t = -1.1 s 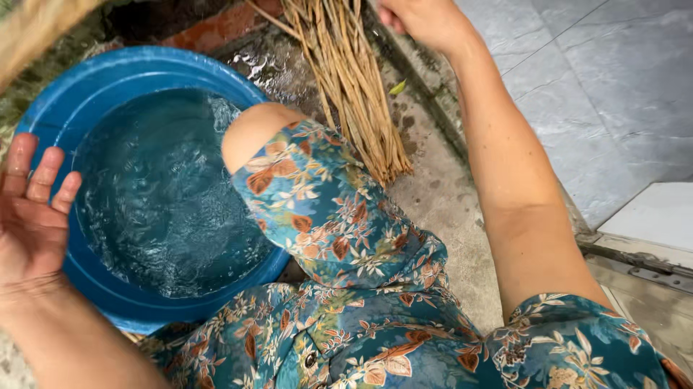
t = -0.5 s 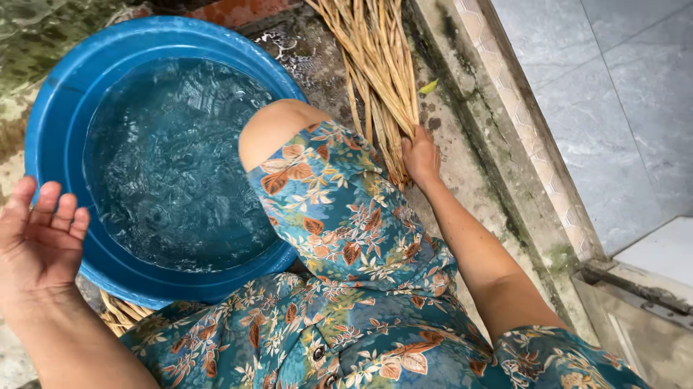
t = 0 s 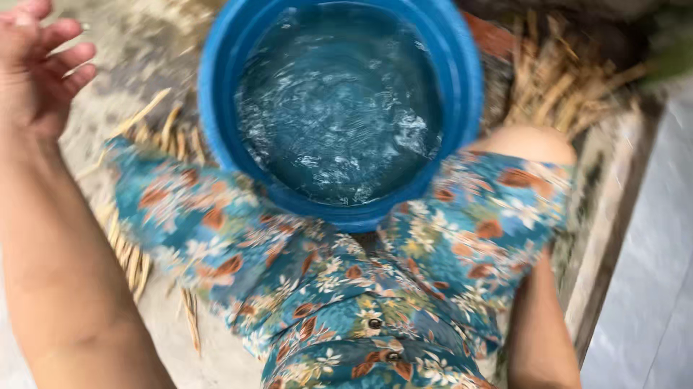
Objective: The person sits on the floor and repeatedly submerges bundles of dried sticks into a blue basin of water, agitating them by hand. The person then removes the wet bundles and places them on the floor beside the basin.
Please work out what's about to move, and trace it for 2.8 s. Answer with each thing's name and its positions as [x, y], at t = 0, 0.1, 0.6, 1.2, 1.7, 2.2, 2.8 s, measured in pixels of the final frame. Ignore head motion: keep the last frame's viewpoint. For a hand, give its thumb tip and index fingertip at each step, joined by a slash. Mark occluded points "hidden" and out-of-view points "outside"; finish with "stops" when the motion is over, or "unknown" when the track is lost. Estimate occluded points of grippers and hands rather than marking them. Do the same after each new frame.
bundle of dried sticks: hidden hidden [193, 197] [210, 203] [198, 224] [50, 175] [276, 68]
left hand: [34, 39]/[48, 32] [45, 92]/[48, 79] [198, 220]/[169, 227] [229, 224]/[198, 224] [201, 237]/[193, 237] [40, 225]/[23, 221] [258, 51]/[274, 12]
right hand: [531, 191]/[529, 191] [557, 155]/[555, 154] [551, 51]/[548, 42] [561, 62]/[557, 51] [537, 63]/[530, 56] [506, 68]/[499, 60] [514, 81]/[509, 65]

